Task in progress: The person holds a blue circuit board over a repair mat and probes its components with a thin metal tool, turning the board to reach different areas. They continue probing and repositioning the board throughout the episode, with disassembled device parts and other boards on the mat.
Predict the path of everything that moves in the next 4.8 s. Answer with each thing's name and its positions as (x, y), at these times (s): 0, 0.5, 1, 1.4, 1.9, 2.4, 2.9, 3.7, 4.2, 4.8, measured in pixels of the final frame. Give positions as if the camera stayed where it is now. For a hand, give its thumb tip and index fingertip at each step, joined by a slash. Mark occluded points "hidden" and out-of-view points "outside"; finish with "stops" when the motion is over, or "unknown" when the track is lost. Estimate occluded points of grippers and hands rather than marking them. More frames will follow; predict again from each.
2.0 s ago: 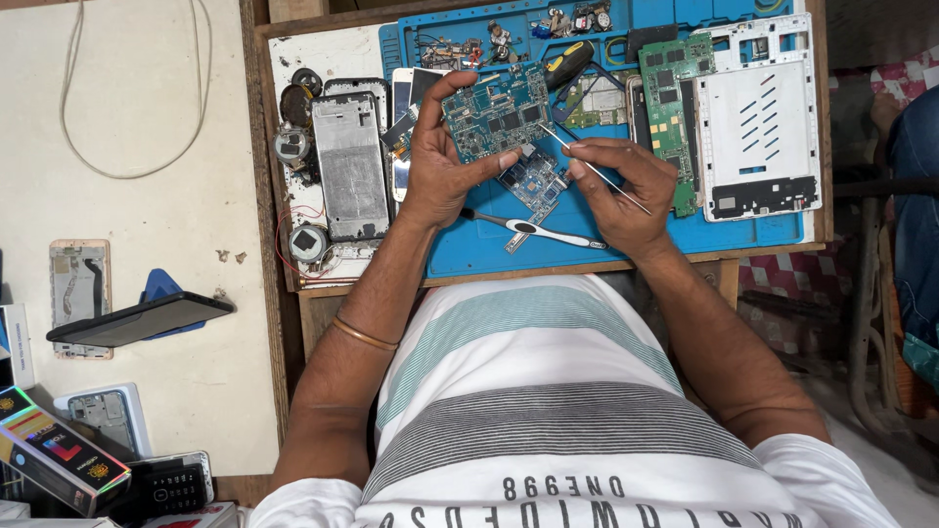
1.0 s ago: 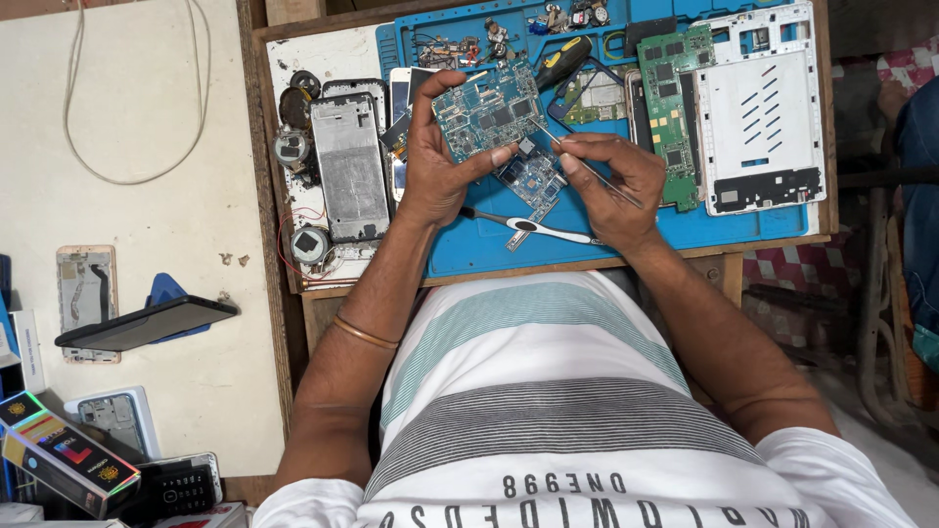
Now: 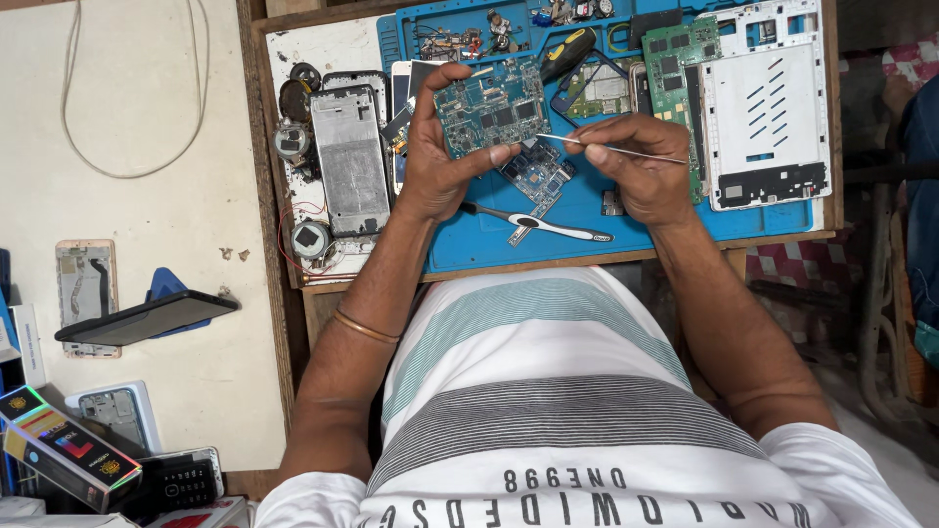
blue circuit board: (491, 107) (495, 109) (495, 109) (489, 108) (493, 106) (514, 126) (526, 120) (532, 113) stops
thin metal tweezers: (610, 148) (609, 154) (595, 166) (603, 144) (626, 143) (597, 175) (604, 167) (611, 162) (612, 165) hidden
left hand: (506, 155)/(469, 71) (511, 156)/(473, 72) (510, 154)/(472, 73) (504, 155)/(467, 71) (506, 157)/(469, 69) (521, 174)/(496, 80) (523, 172)/(497, 71) (522, 166)/(497, 73) (521, 168)/(497, 72) (523, 172)/(497, 81)
right hand: (593, 151)/(590, 142) (591, 153)/(585, 139) (572, 160)/(570, 148) (581, 142)/(574, 133) (611, 141)/(599, 131) (566, 158)/(552, 170) (580, 148)/(562, 162) (589, 140)/(572, 157) (590, 144)/(573, 159) unknown

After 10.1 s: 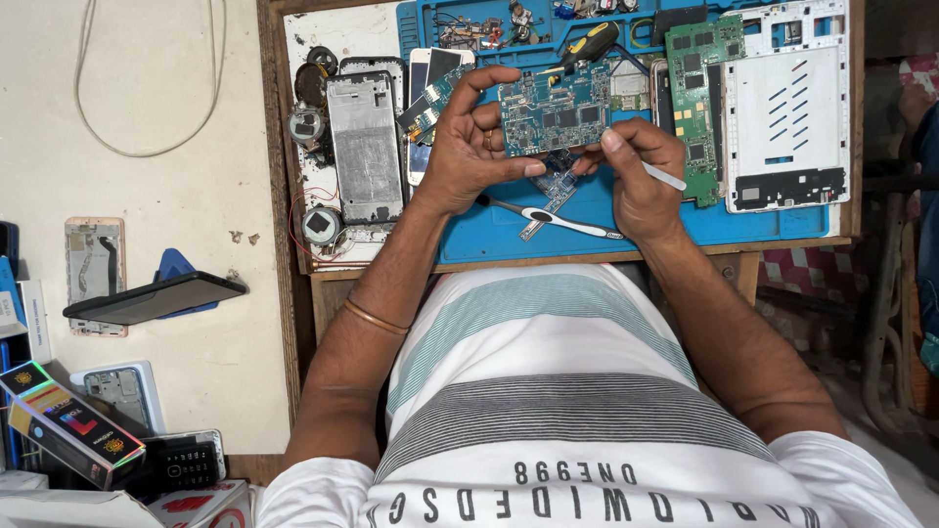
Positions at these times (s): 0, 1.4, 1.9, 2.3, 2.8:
blue circuit board: (555, 109) (534, 98) (528, 102) (528, 106) (529, 112)
thin metal tweezers: (631, 158) (654, 137) (638, 142) stops
left hand: (538, 168)/(515, 75) (548, 149)/(514, 59) (543, 153)/(511, 62) (537, 154)/(511, 63) (536, 160)/(514, 66)
right hand: (610, 137)/(593, 149) (641, 123)/(627, 99) (636, 125)/(623, 115) (627, 134)/(628, 122) (623, 136)/(623, 122)

